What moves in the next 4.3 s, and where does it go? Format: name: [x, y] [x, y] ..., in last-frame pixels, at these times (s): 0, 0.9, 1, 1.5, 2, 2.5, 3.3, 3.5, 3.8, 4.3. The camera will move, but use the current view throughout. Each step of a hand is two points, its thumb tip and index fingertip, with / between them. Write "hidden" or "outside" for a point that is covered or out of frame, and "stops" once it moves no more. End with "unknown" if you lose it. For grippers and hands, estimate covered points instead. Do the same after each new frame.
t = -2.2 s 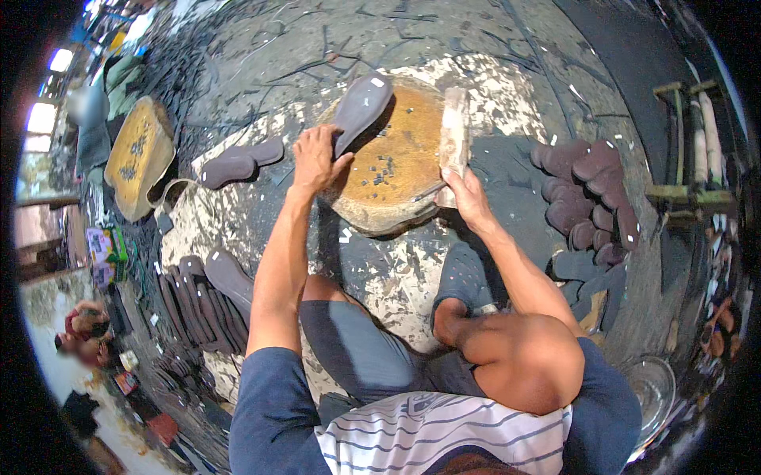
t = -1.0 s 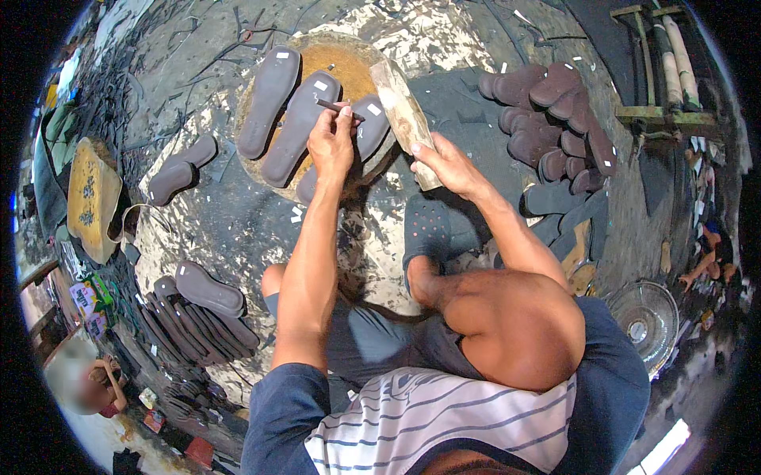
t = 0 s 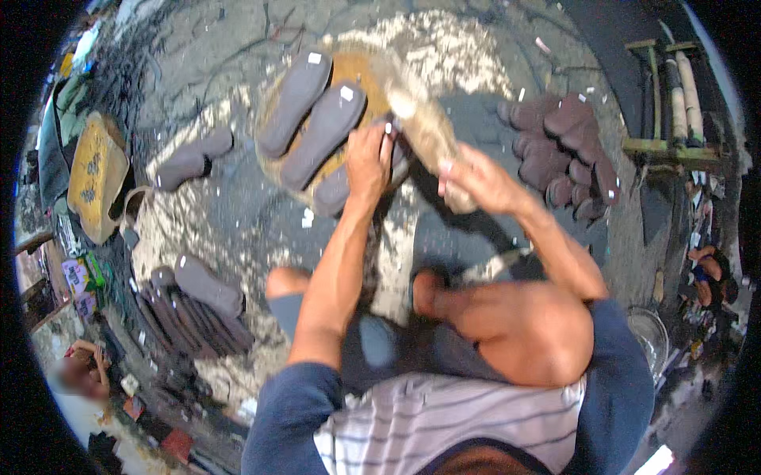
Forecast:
wooden block mallet: [428, 137] [519, 89] [364, 91] [401, 109] [426, 104] [459, 49] [396, 129] [397, 128] [403, 111] [422, 96]
metal hole punch: [388, 131] [337, 85] [333, 86] [307, 100] [333, 95] [332, 98] [349, 110] [271, 66] [297, 84] [309, 68]
left hand: [390, 142]/[385, 131] [345, 91]/[342, 87] [347, 102]/[343, 95] [312, 95]/[314, 97] [337, 96]/[336, 97] [346, 103]/[340, 103] [352, 109]/[347, 107] [261, 65]/[278, 73] [299, 76]/[297, 87] [312, 61]/[314, 73]
right hand: [443, 172]/[435, 171] [412, 100]/[409, 81] [400, 124]/[407, 121] [413, 121]/[405, 143] [434, 123]/[422, 140] [461, 42]/[434, 62] [412, 150]/[404, 164] [411, 148]/[405, 165] [419, 128]/[411, 149] [434, 112]/[421, 134]

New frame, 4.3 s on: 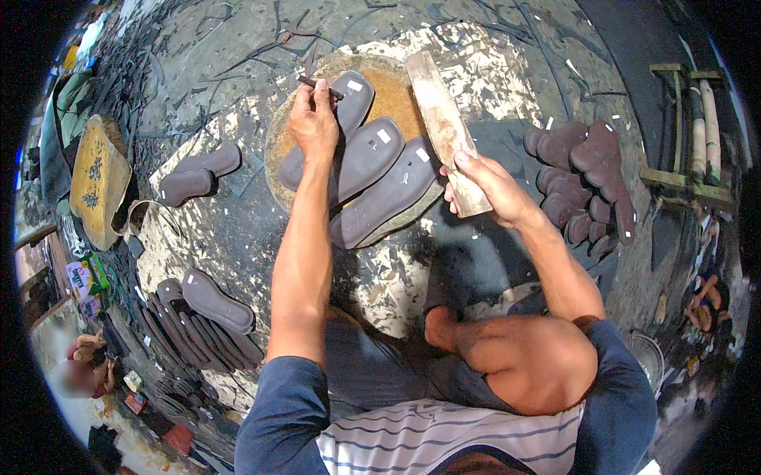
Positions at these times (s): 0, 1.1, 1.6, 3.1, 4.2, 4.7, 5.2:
wooden block mallet: [446, 131] [397, 109] [404, 121] [346, 129] [409, 156] [330, 172] [365, 169]
metal hole punch: [320, 88] [260, 116] [274, 146] [329, 180] [293, 151] [281, 165] [268, 180]
left hand: [323, 80]/[325, 92] [257, 114]/[269, 112] [273, 143]/[280, 140] [334, 174]/[340, 173] [294, 147]/[298, 151] [313, 163]/[308, 154] [267, 173]/[278, 167]
right hand: [459, 152]/[443, 171] [413, 121]/[405, 144] [421, 142]/[411, 162] [358, 166]/[352, 158] [419, 181]/[414, 181] [363, 203]/[372, 185] [381, 189]/[383, 165]

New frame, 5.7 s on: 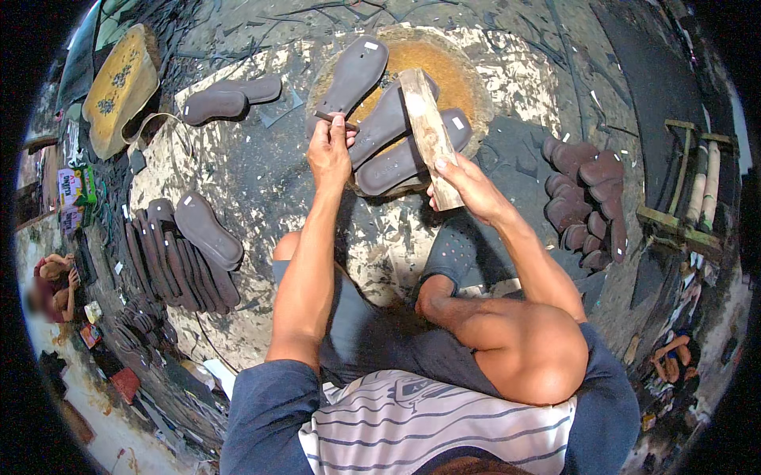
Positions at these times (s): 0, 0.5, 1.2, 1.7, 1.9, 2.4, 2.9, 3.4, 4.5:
wooden block mallet: [429, 137] [564, 71] [424, 148] [473, 103] [471, 127] [430, 162] [570, 128] [449, 186] [443, 187]
metal hole punch: [337, 121] [343, 118] [354, 136] [355, 134] [382, 133] [369, 147] [374, 146] [352, 145] [381, 161]
left hand: [336, 117]/[341, 117] [354, 123]/[352, 119] [360, 134]/[361, 133] [368, 139]/[365, 134] [377, 144]/[375, 134] [370, 143]/[373, 145] [383, 155]/[381, 150] [376, 147]/[379, 147] [390, 170]/[387, 165]
right hand: [440, 160]/[428, 162] [543, 101]/[500, 74] [436, 174]/[430, 179] [486, 131]/[461, 133] [445, 197]/[452, 173] [444, 188]/[433, 191] [562, 145]/[508, 112] [459, 205]/[451, 215] [452, 222]/[443, 221]

